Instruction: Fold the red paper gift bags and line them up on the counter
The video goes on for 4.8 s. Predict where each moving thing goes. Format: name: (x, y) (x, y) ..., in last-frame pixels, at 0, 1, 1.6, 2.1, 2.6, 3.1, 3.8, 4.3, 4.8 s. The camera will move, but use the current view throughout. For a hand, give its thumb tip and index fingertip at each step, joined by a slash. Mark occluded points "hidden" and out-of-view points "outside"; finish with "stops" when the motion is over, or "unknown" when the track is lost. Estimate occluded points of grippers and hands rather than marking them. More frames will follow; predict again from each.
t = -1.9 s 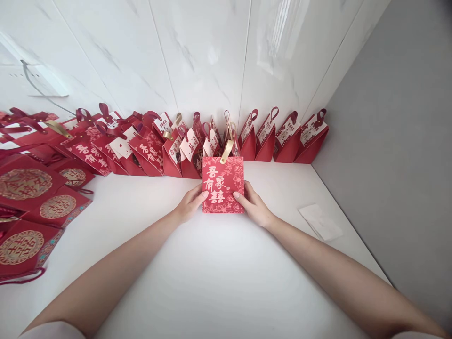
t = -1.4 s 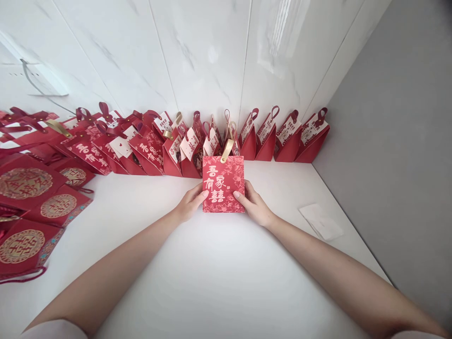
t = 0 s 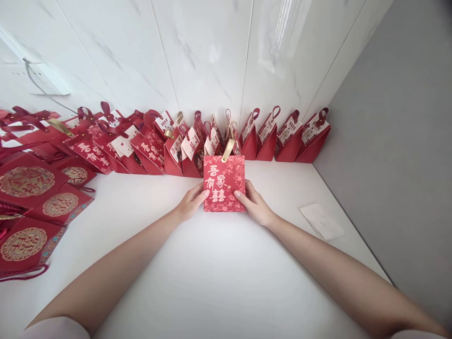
red floral gift bag with gold characters: (224, 184) (224, 184) (213, 207) (226, 200) (227, 196) (219, 185) (216, 188) (216, 188) (209, 198)
left hand: (209, 191)/(216, 180) (208, 190)/(215, 180) (210, 193)/(218, 181) (217, 222)/(222, 180) (221, 219)/(220, 179) (198, 183)/(206, 173) (202, 187)/(207, 179) (203, 188)/(207, 179) (197, 181)/(212, 182)
right hand: (236, 191)/(235, 181) (240, 190)/(234, 181) (225, 233)/(225, 186) (234, 212)/(234, 177) (238, 206)/(231, 176) (239, 193)/(237, 190) (234, 203)/(235, 199) (233, 204)/(236, 202) (232, 238)/(232, 191)

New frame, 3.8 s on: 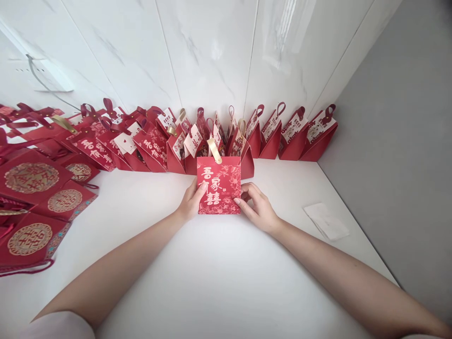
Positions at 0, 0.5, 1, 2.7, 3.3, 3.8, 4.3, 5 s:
red floral gift bag with gold characters: (219, 186) (219, 186) (212, 196) hidden (220, 197) (226, 203) (224, 205) (227, 203)
right hand: (237, 201)/(237, 197) (236, 202)/(238, 199) (235, 236)/(235, 189) (241, 208)/(241, 192) (241, 203)/(241, 183) (236, 199)/(233, 186) (224, 181)/(197, 164) (260, 187)/(260, 185)

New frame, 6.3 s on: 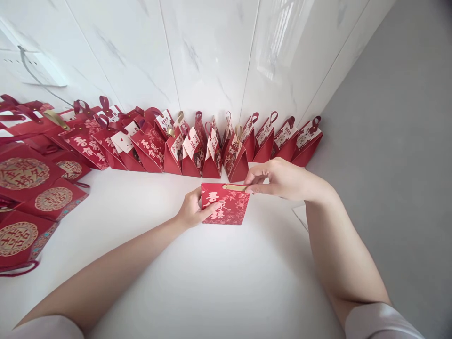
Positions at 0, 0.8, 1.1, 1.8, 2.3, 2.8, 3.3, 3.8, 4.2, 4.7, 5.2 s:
left hand: (218, 205)/(216, 193) (218, 205)/(217, 192) (218, 205)/(217, 193) (218, 205)/(216, 193) (218, 202)/(214, 189) (226, 191)/(220, 189) (223, 188)/(219, 194) (222, 187)/(218, 194) (217, 189)/(215, 197) (222, 197)/(222, 197) (224, 195)/(223, 196)
right hand: (251, 190)/(248, 191) (230, 187)/(225, 192) (225, 186)/(227, 193) (226, 188)/(229, 192) (228, 189)/(229, 189) (235, 194)/(232, 195) (230, 190)/(231, 194) (232, 189)/(231, 195) (239, 194)/(231, 196) (242, 201)/(234, 201) (249, 193)/(241, 196)

